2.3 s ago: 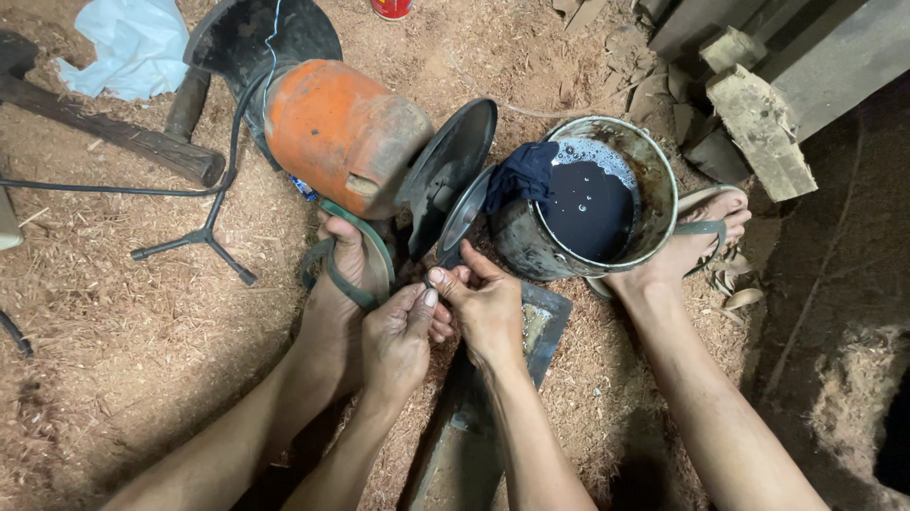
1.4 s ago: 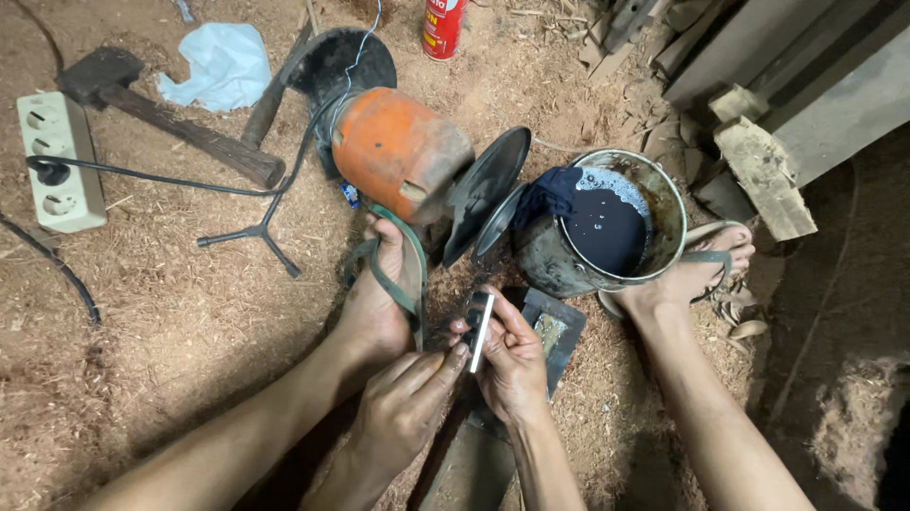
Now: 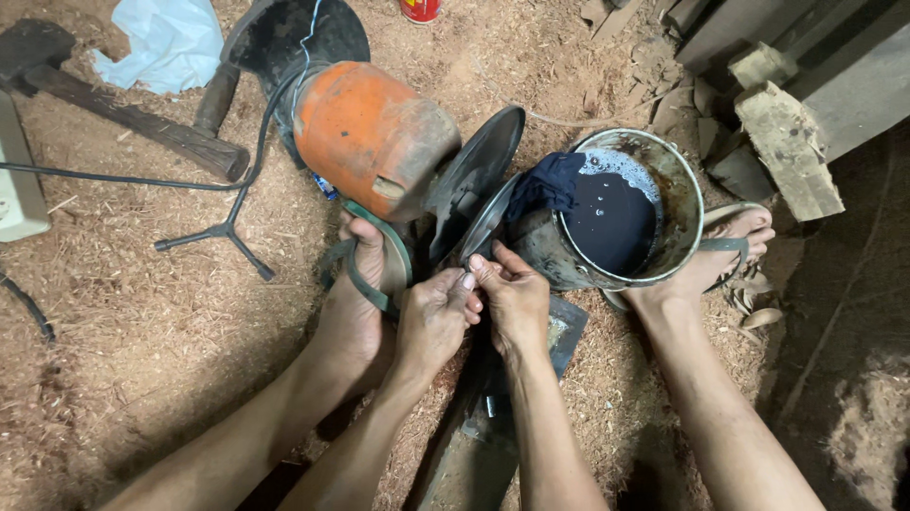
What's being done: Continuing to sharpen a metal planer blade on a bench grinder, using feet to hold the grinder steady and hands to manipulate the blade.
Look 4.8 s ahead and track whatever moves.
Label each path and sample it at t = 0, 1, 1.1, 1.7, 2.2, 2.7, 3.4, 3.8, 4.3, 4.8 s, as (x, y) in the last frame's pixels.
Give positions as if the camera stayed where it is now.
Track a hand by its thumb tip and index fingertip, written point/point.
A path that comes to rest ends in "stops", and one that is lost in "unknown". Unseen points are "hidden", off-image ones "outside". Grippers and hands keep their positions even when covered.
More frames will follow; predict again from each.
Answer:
metal planer blade: (475, 260) (461, 280) (448, 306) (468, 363) (464, 308) (477, 256) (475, 258) (460, 278) (444, 295) (466, 380)
left hand: (469, 286)/(483, 293) (440, 321)/(456, 328) (430, 355)/(448, 351) (418, 439)/(445, 396) (448, 363)/(459, 345) (469, 288)/(482, 291) (467, 291)/(478, 294) (445, 317)/(458, 319) (432, 342)/(447, 366) (423, 464)/(445, 430)
right hand: (474, 266)/(497, 255) (442, 303)/(477, 270) (450, 325)/(476, 284) (475, 369)/(485, 316) (467, 338)/(485, 287) (473, 269)/(498, 252) (464, 269)/(494, 252) (442, 297)/(477, 267) (434, 321)/(468, 271) (478, 387)/(482, 321)

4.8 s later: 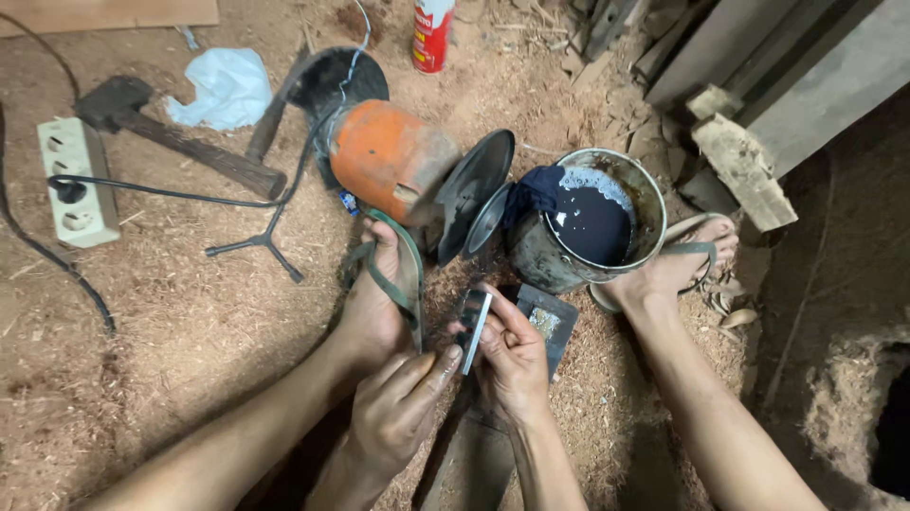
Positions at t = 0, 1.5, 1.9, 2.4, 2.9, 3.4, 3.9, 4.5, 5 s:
metal planer blade: (472, 329) (482, 251) (476, 256) (464, 269) (456, 277) (472, 337) (462, 316) (482, 251) (483, 251)
left hand: (438, 386)/(456, 360) (477, 277)/(490, 285) (467, 286)/(479, 287) (452, 304)/(460, 302) (444, 315)/(455, 316) (435, 404)/(456, 373) (413, 304)/(421, 284) (475, 275)/(487, 278) (472, 282)/(484, 281)
right hand: (482, 340)/(485, 293) (475, 261)/(499, 252) (466, 266)/(491, 253) (447, 279)/(477, 262) (449, 292)/(472, 270) (478, 349)/(481, 299) (474, 330)/(483, 293) (478, 263)/(500, 249) (471, 262)/(501, 241)

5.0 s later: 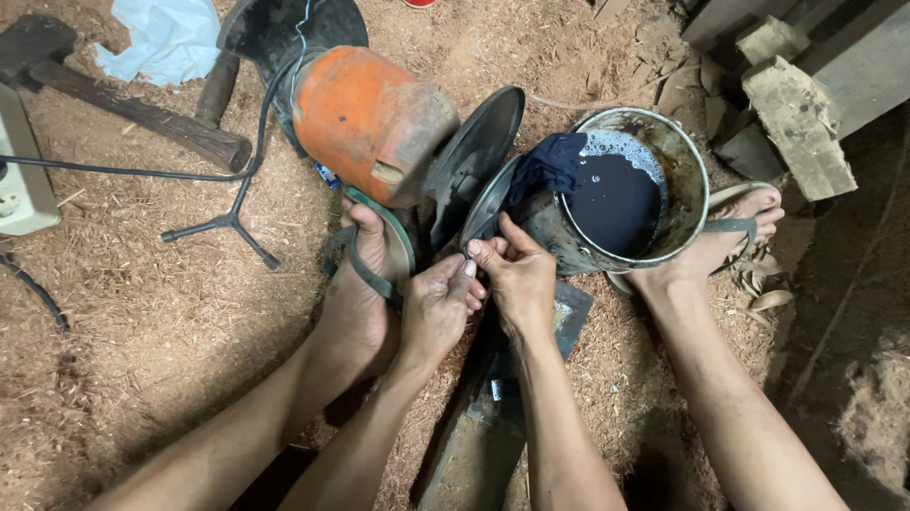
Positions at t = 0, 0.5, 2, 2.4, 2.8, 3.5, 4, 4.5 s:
metal planer blade: (482, 237) (475, 246) (445, 277) (461, 332) (467, 344) (474, 254) (480, 235) (478, 239)
left hand: (469, 275)/(483, 272) (462, 284)/(476, 281) (439, 319)/(450, 302) (417, 385)/(429, 365) (414, 422)/(441, 386) (460, 297)/(474, 286) (471, 271)/(484, 269) (463, 280)/(475, 274)
right hand: (468, 253)/(503, 224) (459, 264)/(496, 231) (423, 309)/(465, 260) (469, 344)/(485, 289) (477, 354)/(496, 293) (469, 271)/(496, 241) (473, 251)/(504, 223) (463, 262)/(501, 222)

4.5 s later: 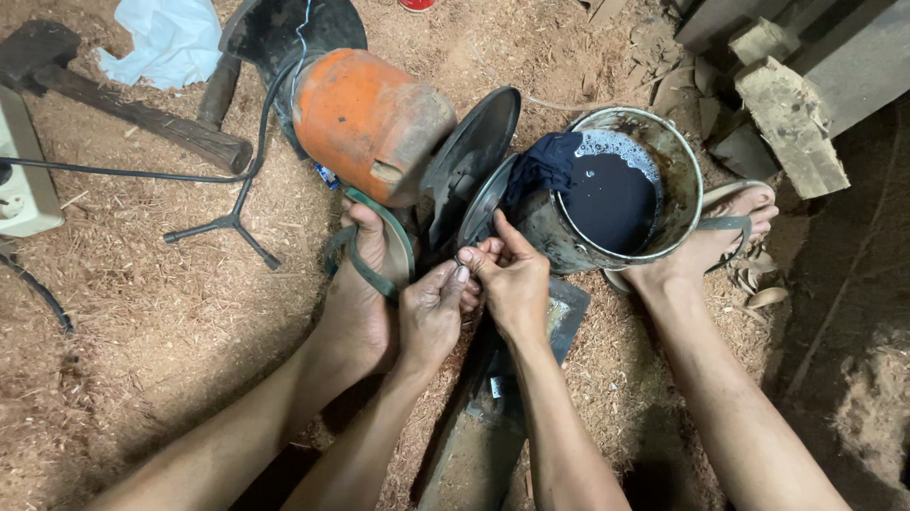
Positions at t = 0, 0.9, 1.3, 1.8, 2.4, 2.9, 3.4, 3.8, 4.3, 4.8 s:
metal planer blade: (476, 238) (460, 256) (451, 265) (446, 271) (480, 308) (467, 288) (479, 236) (481, 233) (477, 238) (468, 247)
left hand: (462, 279)/(474, 273) (458, 295)/(467, 283) (454, 303)/(459, 288) (451, 309)/(455, 293) (435, 372)/(460, 343) (450, 340)/(456, 311) (466, 275)/(477, 268) (472, 268)/(484, 266) (463, 276)/(474, 269) (456, 287)/(467, 277)
right hand: (462, 261)/(500, 222) (443, 284)/(483, 235) (433, 296)/(472, 243) (430, 302)/(469, 245) (488, 314)/(497, 268) (474, 305)/(490, 259) (476, 252)/(502, 225) (474, 246)/(506, 218) (463, 259)/(499, 221) (456, 268)/(492, 226)

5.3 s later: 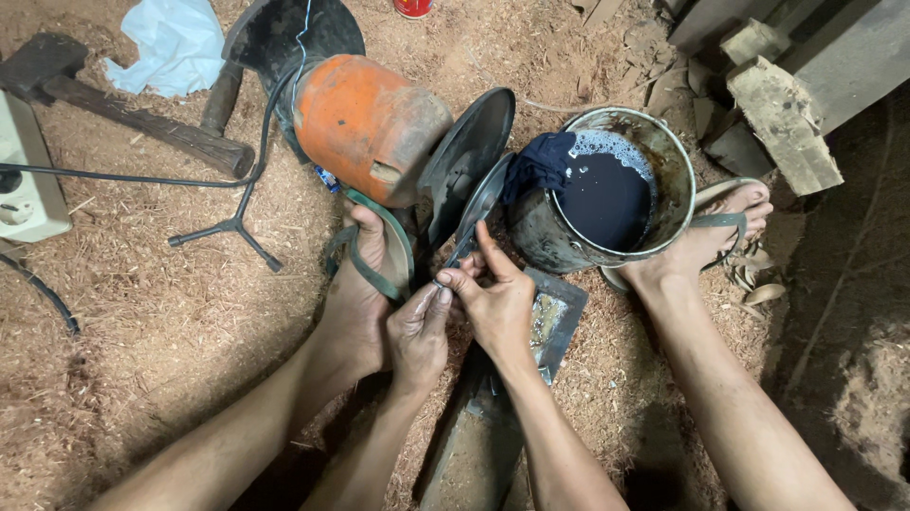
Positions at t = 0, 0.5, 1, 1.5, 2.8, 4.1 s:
metal planer blade: (458, 254) (448, 265) (446, 269) (473, 301) (479, 232) (469, 242)
left hand: (453, 292)/(463, 279) (448, 304)/(456, 292) (448, 308)/(452, 293) (429, 356)/(450, 343) (471, 263)/(483, 261) (457, 281)/(467, 271)
right hand: (443, 282)/(479, 235) (431, 294)/(469, 242) (431, 299)/(466, 244) (482, 311)/(491, 265) (471, 244)/(503, 219) (454, 265)/(491, 224)

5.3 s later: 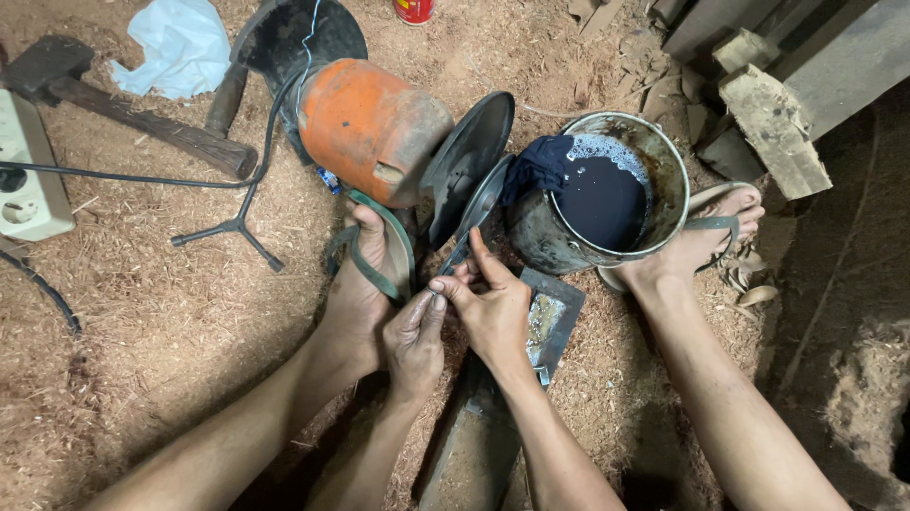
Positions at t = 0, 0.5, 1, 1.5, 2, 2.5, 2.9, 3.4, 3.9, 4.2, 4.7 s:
metal planer blade: (452, 260) (448, 262) (446, 264) (477, 293) (473, 289) (476, 246) (480, 230) (480, 231) (472, 240) (465, 247) (455, 258)
left hand: (452, 294)/(462, 282) (453, 299)/(461, 287) (451, 304)/(458, 291) (447, 346)/(463, 336) (444, 337)/(458, 315) (467, 281)/(480, 269) (473, 263)/(484, 260) (470, 266)/(480, 261) (460, 278)/(470, 268) (455, 285)/(465, 276) (447, 299)/(457, 288)
right hand: (434, 290)/(471, 243) (431, 293)/(468, 241) (432, 294)/(466, 242) (493, 300)/(502, 258) (487, 294)/(497, 258) (477, 259)/(497, 232) (475, 243)/(502, 221) (470, 245)/(501, 217) (455, 261)/(491, 223) (450, 269)/(486, 228) (435, 288)/(473, 242)

